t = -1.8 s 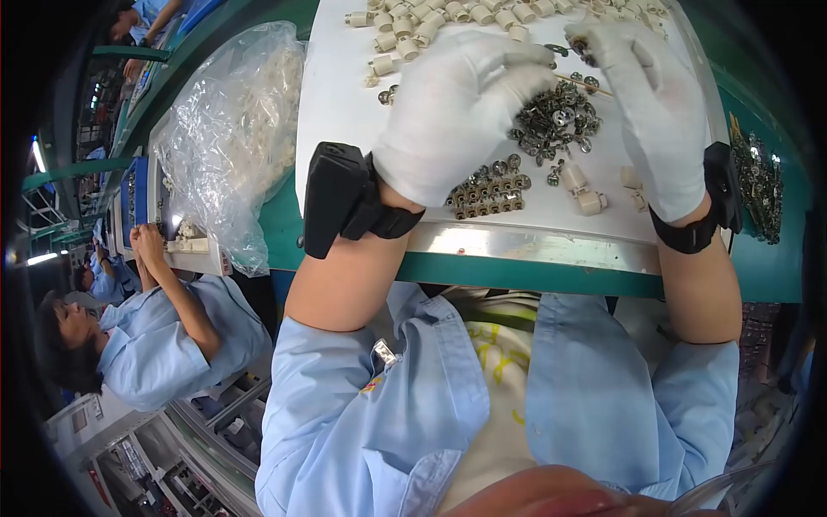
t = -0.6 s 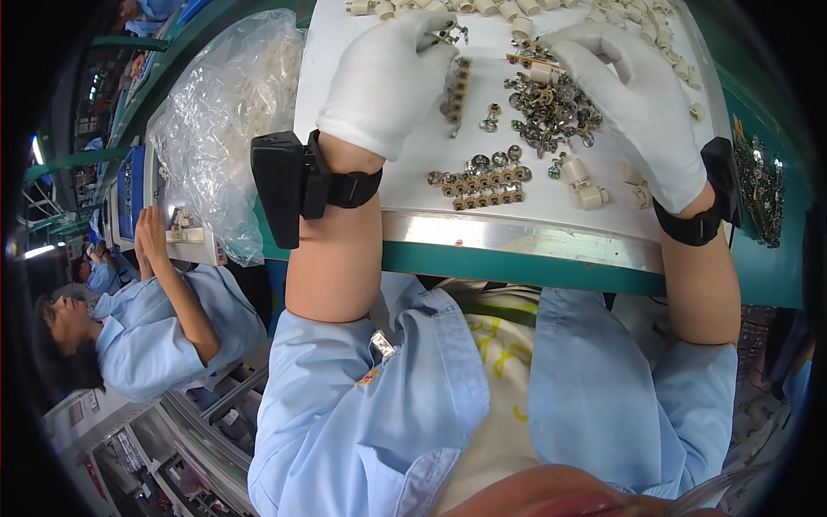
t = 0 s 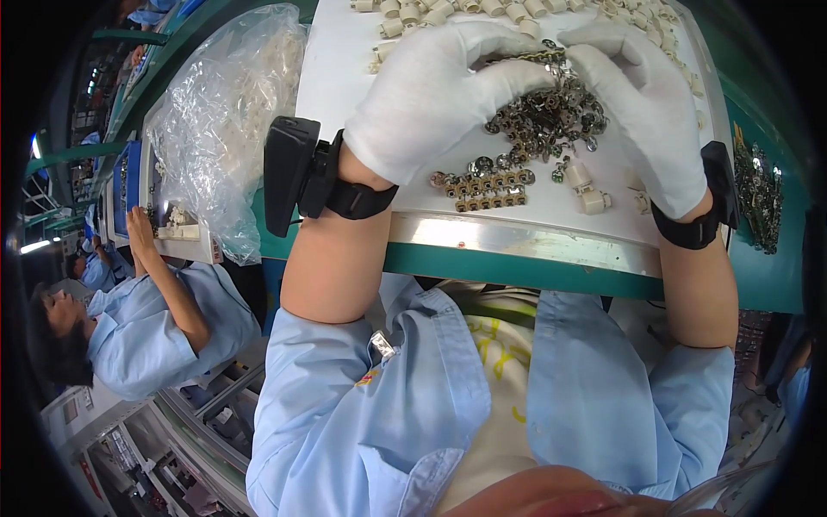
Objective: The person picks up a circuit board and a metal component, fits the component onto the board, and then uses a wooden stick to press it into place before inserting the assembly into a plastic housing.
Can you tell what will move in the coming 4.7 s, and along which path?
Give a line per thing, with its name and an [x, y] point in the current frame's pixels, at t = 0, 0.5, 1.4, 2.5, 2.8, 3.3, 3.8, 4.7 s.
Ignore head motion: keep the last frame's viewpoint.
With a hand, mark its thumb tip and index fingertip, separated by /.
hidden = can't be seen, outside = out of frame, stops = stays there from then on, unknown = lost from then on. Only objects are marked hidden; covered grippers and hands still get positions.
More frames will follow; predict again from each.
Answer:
circuit board strip with metal discs: [527, 56] [564, 81] [559, 69] [541, 57] hidden hidden hidden hidden
left hand: [536, 77]/[533, 56] [540, 87]/[546, 78] [556, 85]/[555, 76] [544, 76]/[538, 64] [540, 67]/[539, 60] [563, 79]/[553, 28] [534, 68]/[541, 67] [538, 91]/[552, 89]
right hand: [579, 67]/[568, 47] [586, 66]/[564, 68] [579, 61]/[561, 55] [582, 64]/[554, 28] [580, 76]/[556, 38] [542, 108]/[525, 69] [579, 65]/[562, 52] [574, 80]/[553, 78]

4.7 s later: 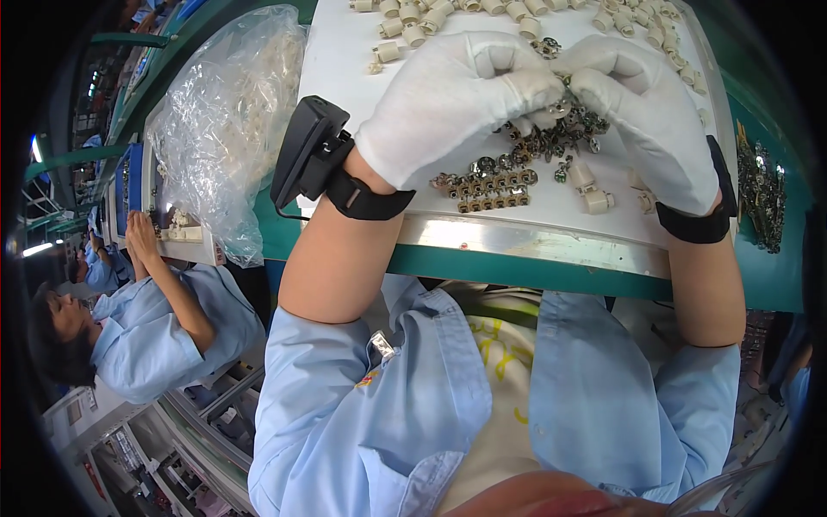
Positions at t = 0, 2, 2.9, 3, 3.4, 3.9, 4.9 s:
circuit board strip with metal discs: hidden [508, 105] [564, 41] [566, 46] [573, 75] [557, 66] [544, 48]
left hand: [544, 96]/[559, 93] [511, 70]/[515, 66] [541, 56]/[545, 58] [538, 62]/[546, 65] [538, 81]/[546, 78] [537, 79]/[545, 77] [541, 72]/[551, 72]
right hand: [581, 85]/[560, 81] [552, 130]/[529, 107] [597, 38]/[572, 24] [595, 43]/[575, 29] [595, 61]/[576, 61] [584, 57]/[565, 51] [570, 51]/[553, 46]

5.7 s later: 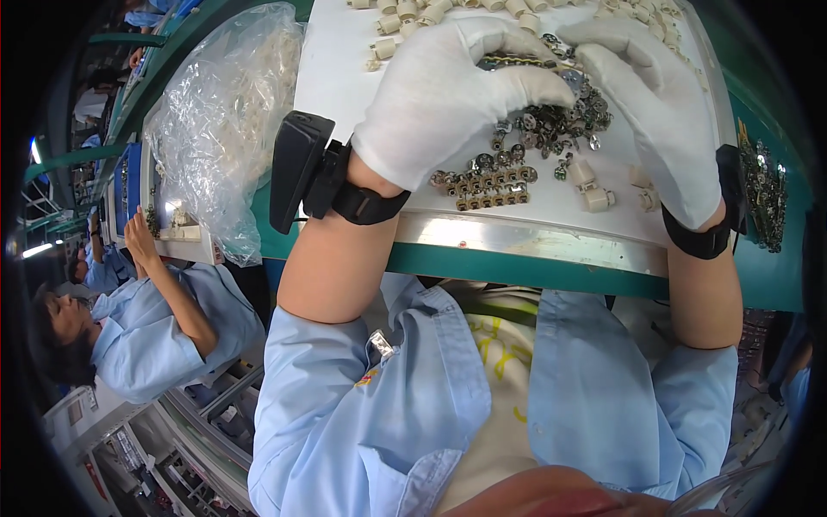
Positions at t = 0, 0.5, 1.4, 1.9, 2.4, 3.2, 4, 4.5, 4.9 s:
circuit board strip with metal discs: [517, 59] [524, 56] [544, 46] [508, 18] [533, 71] [559, 57] [563, 72] hidden hidden
left hand: [554, 87]/[557, 81] [555, 81]/[560, 70] [533, 61]/[555, 64] [518, 33]/[524, 20] [577, 83]/[581, 80] [535, 65]/[544, 78] [552, 80]/[560, 86] [547, 51]/[550, 36] outside
right hand: [588, 55]/[571, 52] [589, 66]/[580, 39] [588, 71]/[574, 45] [588, 68]/[569, 43] [586, 68]/[567, 51] [595, 56]/[572, 37] [580, 75]/[564, 67] [584, 49]/[573, 35] [562, 88]/[552, 61]

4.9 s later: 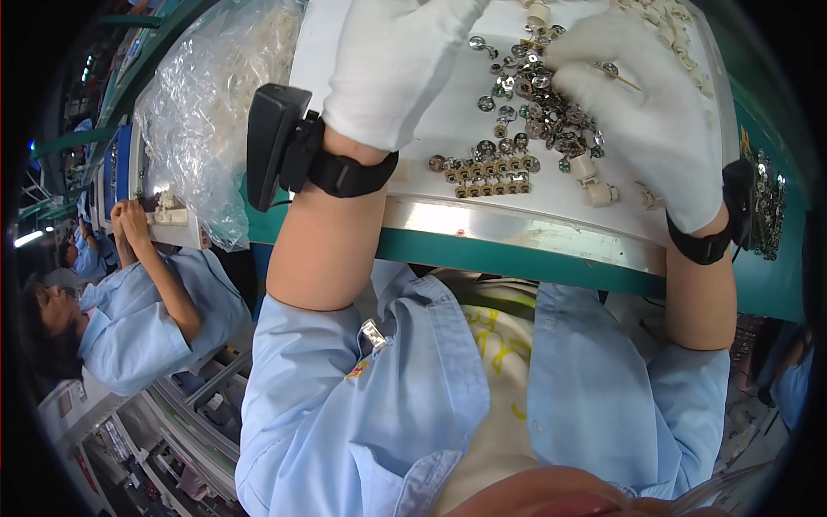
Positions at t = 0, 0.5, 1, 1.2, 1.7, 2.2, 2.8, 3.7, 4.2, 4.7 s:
circuit board strip with metal discs: [492, 189] [498, 188] [461, 131] stops
circuit board strip with metal discs: [492, 168] [484, 169] [510, 115] [510, 115] [510, 115] [530, 155] outside [556, 35] [570, 69] [534, 37]
left hand: outside outside [581, 62]/[577, 61] [585, 92]/[572, 79] [527, 48]/[511, 47] [549, 25]/[553, 36] outside/[526, 9] [534, 14]/[552, 32] [560, 51]/[562, 57] [593, 52]/[593, 41]
right hand: [576, 80]/[567, 53] [534, 170]/[541, 155] [587, 90]/[584, 76] [593, 71]/[582, 64] [577, 98]/[567, 80] [556, 145]/[558, 130] [559, 31]/[552, 10] [614, 73]/[602, 64] [621, 90]/[598, 63] [611, 85]/[602, 56]

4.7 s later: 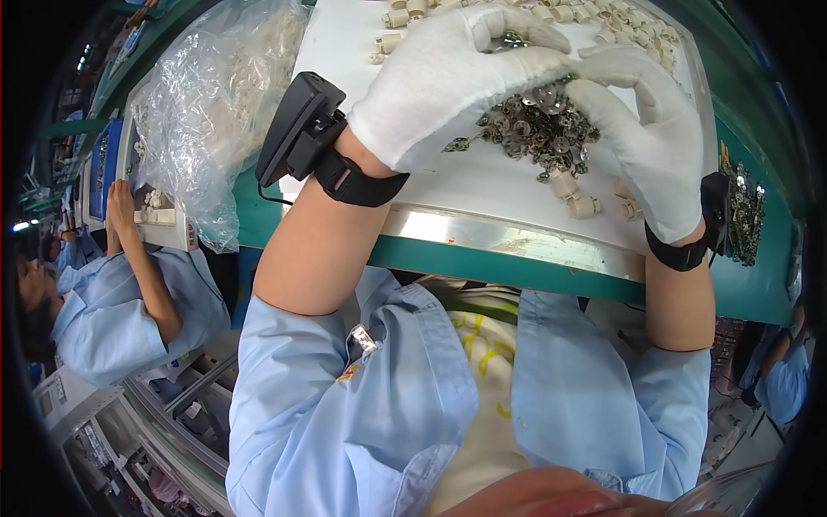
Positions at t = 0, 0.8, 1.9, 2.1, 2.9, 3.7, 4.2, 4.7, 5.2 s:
circuit board strip with metal discs: [519, 45] [560, 82] [583, 103] hidden hidden hidden hidden hidden hidden
left hand: [569, 60]/[570, 53] [562, 87]/[566, 94] [572, 107]/[569, 122] [557, 92]/[552, 105] [550, 63]/[565, 42] [567, 95]/[558, 95] [551, 51]/[553, 54] [560, 92]/[551, 96] [572, 104]/[566, 93]
right hand: [585, 92]/[578, 68] [593, 81]/[579, 70] [586, 99]/[579, 89] [594, 83]/[586, 70] [573, 96]/[563, 72] [589, 104]/[573, 86] [579, 83]/[567, 57] [572, 114]/[567, 92] [574, 103]/[572, 96]

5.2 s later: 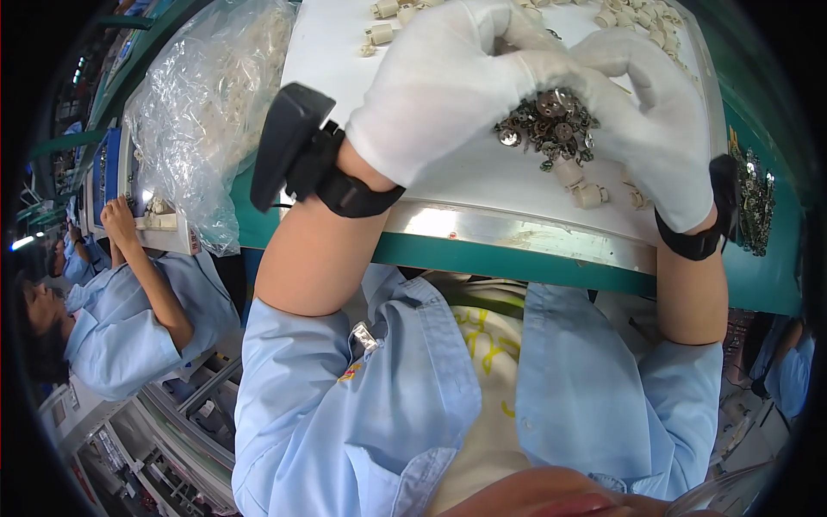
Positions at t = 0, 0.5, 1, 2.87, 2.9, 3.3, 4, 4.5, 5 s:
left hand: [575, 92]/[568, 79] [585, 93]/[577, 89] [541, 38]/[552, 19] [493, 7]/outside [498, 9]/outside [512, 33]/[518, 24] [551, 53]/[553, 18] [553, 76]/[557, 46] [545, 74]/[550, 46]
right hand: [577, 89]/[575, 81] [583, 89]/[584, 83] [593, 62]/[582, 34] [569, 88]/[558, 78] [567, 84]/[557, 73] [565, 61]/[554, 50] [585, 47]/[570, 35] [583, 57]/[576, 46] [570, 56]/[573, 64]

